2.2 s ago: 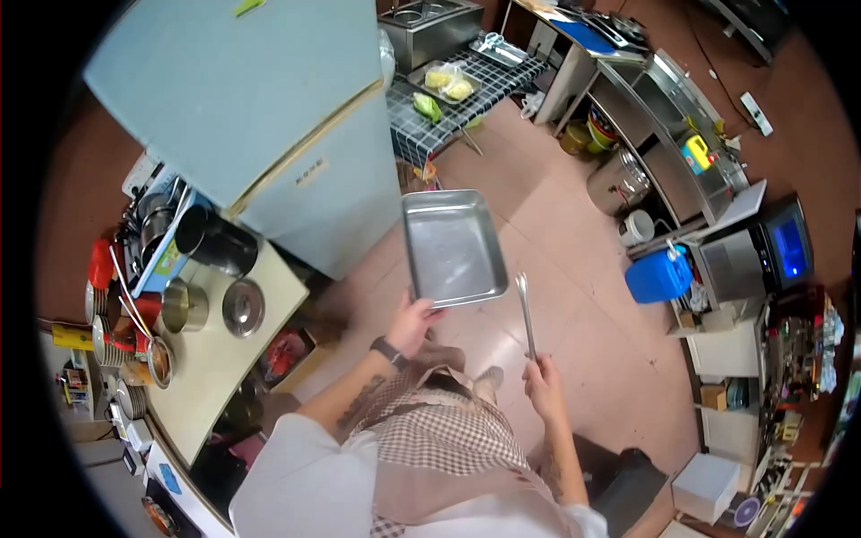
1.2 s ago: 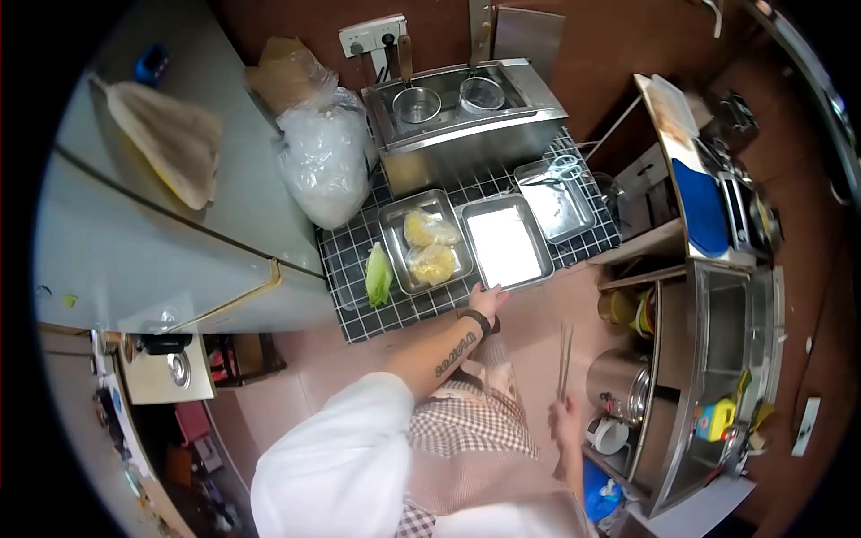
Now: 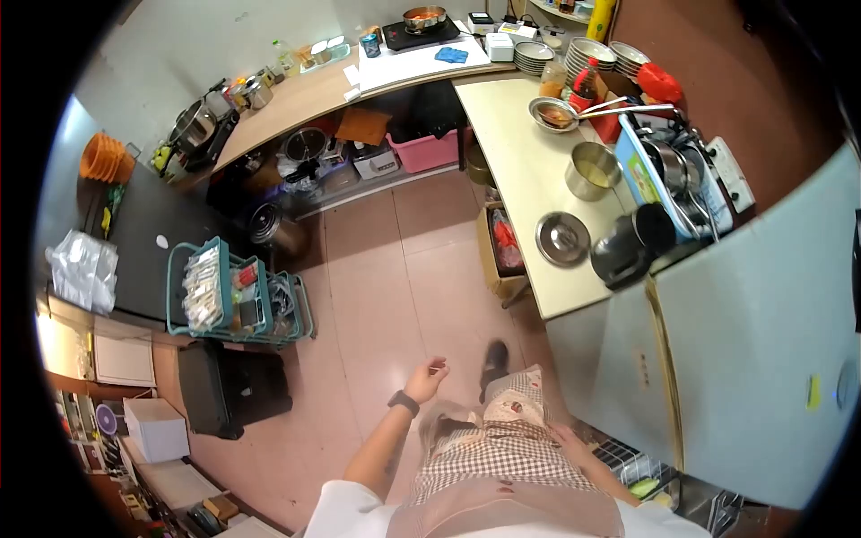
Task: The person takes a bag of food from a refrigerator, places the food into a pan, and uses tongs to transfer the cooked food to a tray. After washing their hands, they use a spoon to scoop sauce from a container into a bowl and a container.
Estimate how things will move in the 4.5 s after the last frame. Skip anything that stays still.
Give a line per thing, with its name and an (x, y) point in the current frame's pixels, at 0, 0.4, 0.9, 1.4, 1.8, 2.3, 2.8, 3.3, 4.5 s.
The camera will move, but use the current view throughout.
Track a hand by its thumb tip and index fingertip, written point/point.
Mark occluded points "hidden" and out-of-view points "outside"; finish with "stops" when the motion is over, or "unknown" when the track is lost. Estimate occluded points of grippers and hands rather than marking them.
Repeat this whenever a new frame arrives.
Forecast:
black plastic bowl: hidden hidden hidden (577, 39) (594, 67) (590, 34) (467, 46) (446, 48) (301, 100)
clear plastic bag of inserts: hidden hidden (572, 70) (572, 70) (572, 70) (572, 70) (572, 70) (568, 68) (550, 15)
left hand: (448, 369)/(444, 361) (365, 329)/(364, 333) (345, 202)/(344, 207) (357, 143)/(357, 144) (369, 133)/(365, 139) (399, 72)/(396, 77) (451, 27)/(455, 34) (432, 37)/(432, 37) (290, 97)/(284, 105)
right hand: (551, 437)/(549, 426) (499, 260)/(499, 267) (479, 117)/(478, 120) (573, 30)/(583, 25) (585, 57)/(606, 53) (582, 22)/(598, 18) (507, 4)/(500, 15) (555, 33)/(561, 34) outside

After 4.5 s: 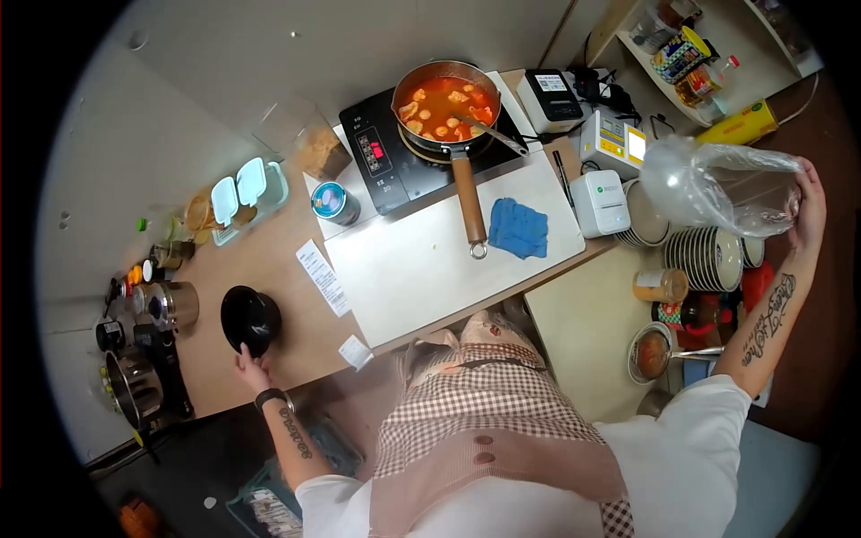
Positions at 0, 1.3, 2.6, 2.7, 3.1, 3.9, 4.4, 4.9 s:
clear plastic bag of inserts: (713, 186) (330, 397) (371, 334) (359, 342) (310, 395) (316, 435) (508, 311) (701, 189)
left hand: (239, 350)/(235, 353) (288, 387)/(319, 356) (321, 379)/(324, 344) (315, 391)/(300, 356) (309, 415)/(302, 401) (281, 460)/(278, 439) (484, 386)/(489, 354) (539, 319)/(535, 287)
right hand: (798, 166)/(793, 154) outside (347, 390)/(349, 380) (344, 402)/(344, 391) (294, 460)/(298, 457) (276, 424)/(277, 413) (542, 297)/(535, 277) (723, 177)/(721, 169)

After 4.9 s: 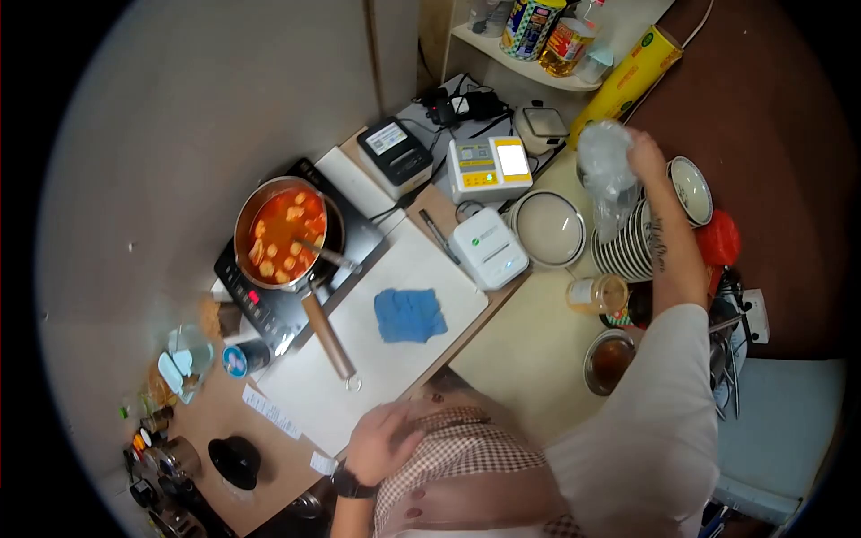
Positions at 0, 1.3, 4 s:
clear plastic bag of inserts: (607, 172) (585, 195) (585, 195)
left hand: (423, 436)/(411, 406) (413, 466)/(412, 451) unknown
right hand: (631, 144)/(627, 134) (740, 284)/(751, 296) unknown

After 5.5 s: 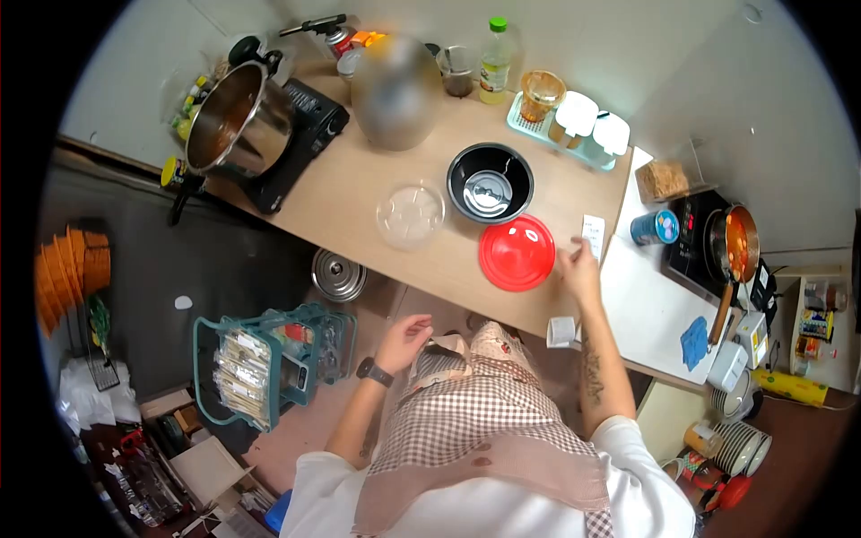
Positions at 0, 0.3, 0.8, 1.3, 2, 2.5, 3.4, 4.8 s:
clear plastic sauce cup: (541, 95) (541, 95) (533, 92) (629, 309) (636, 320) stops
clear sauce cup lid: (543, 87) (543, 87) (546, 82) (640, 304) (666, 326) stops
large gold sauce tub: hidden hidden hidden hidden hidden hidden (547, 405) (672, 445)
gold tub lid: hidden hidden hidden hidden hidden hidden (552, 399) (670, 451)
left hand: (432, 331)/(431, 319) (435, 297)/(433, 286) (394, 235)/(399, 224) (441, 273)/(453, 261) (566, 407)/(571, 396) (472, 387)/(473, 365) (469, 402)/(460, 388) (563, 388)/(549, 377)
right hand: (559, 249)/(572, 240) (555, 106)/(574, 85) (522, 94)/(551, 64) (621, 304)/(660, 292) (651, 385)/(648, 378) (586, 367)/(583, 366) (555, 417)/(549, 417) (672, 481)/(663, 488)

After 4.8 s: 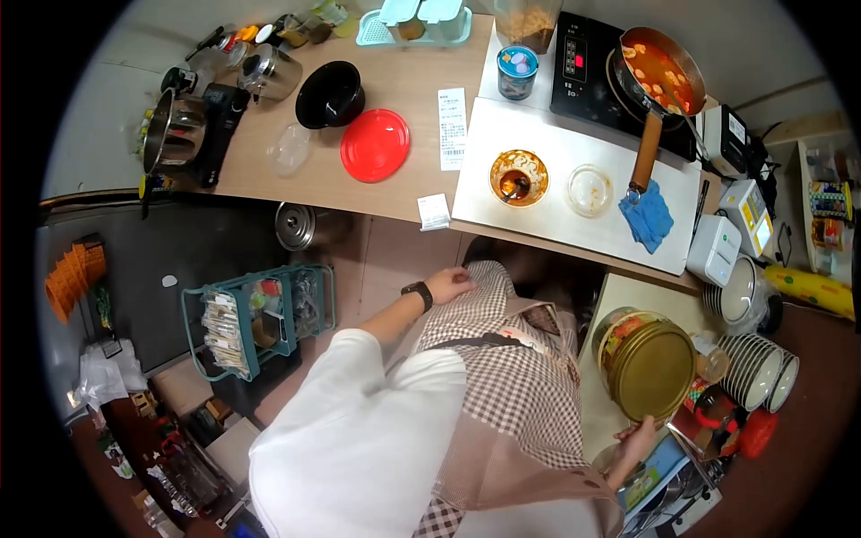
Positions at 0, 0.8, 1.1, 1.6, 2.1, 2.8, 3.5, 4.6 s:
clear plastic sauce cup: (519, 178) (509, 177) (575, 280) (591, 335) (467, 264) (479, 229) (519, 253) (312, 157)
gold tub lid: (654, 371) (575, 426) (589, 426) stops
small black spoon: (514, 190) (513, 186) (573, 287) (589, 345) (460, 275) (483, 230) (521, 258) (329, 168)
blue-patterned ceramic bowl: (764, 377) (764, 377) (764, 377) (764, 377) (764, 377) (764, 377) (765, 381) (367, 119)
left hand: (474, 285)/(466, 277) (518, 209)/(519, 166) (561, 299)/(592, 258) (576, 346)/(605, 311) (467, 285)/(458, 236) (484, 254)/(484, 205) (523, 282)/(512, 222) (322, 178)/(310, 150)
right hand: (651, 414)/(639, 424) (549, 433)/(554, 439) (569, 417)/(567, 427) (590, 381)/(597, 375) (486, 302)/(486, 295) (535, 260)/(534, 242) (774, 387)/(774, 384) (374, 161)/(373, 153)

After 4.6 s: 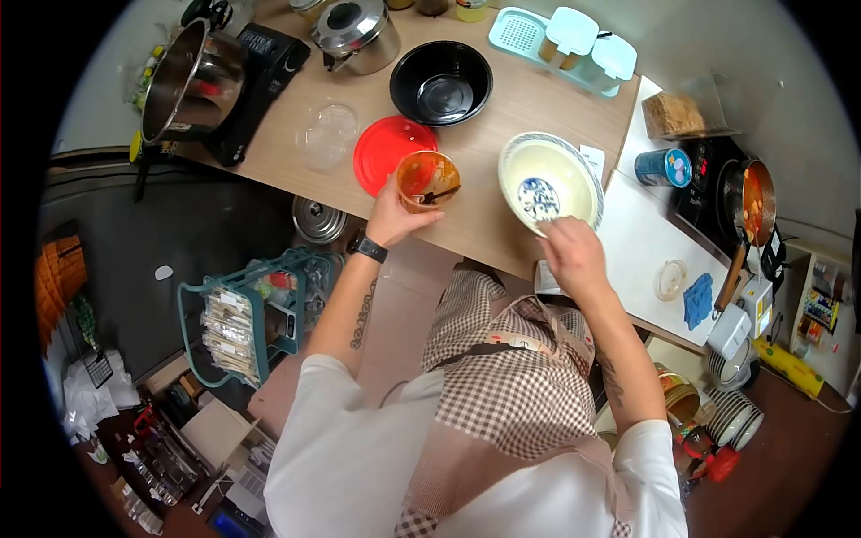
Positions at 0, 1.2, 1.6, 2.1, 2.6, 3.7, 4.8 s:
clear plastic sauce cup: (426, 182) (500, 238) (596, 321) (648, 383) (657, 395) (678, 405) (680, 426)
small black spoon: (437, 195) (535, 183) stops
blue-patterned ceramic bowl: (550, 186) (517, 160) stops
long metal ladle: (648, 411) (648, 411) (648, 411) (634, 376) (644, 409) (642, 428) (654, 460)
left hand: (440, 215)/(421, 169) (498, 261)/(497, 204) (584, 339)/(616, 300) (632, 398)/(659, 372) (637, 408)/(670, 382) (661, 406)/(692, 397) (662, 432)/(695, 416)
right hand: (545, 238)/(546, 228) (586, 246)/(587, 258) (569, 411)/(574, 384) (667, 414)/(666, 412) (666, 456)/(668, 457) (661, 478)/(654, 477) (642, 510)/(649, 511)

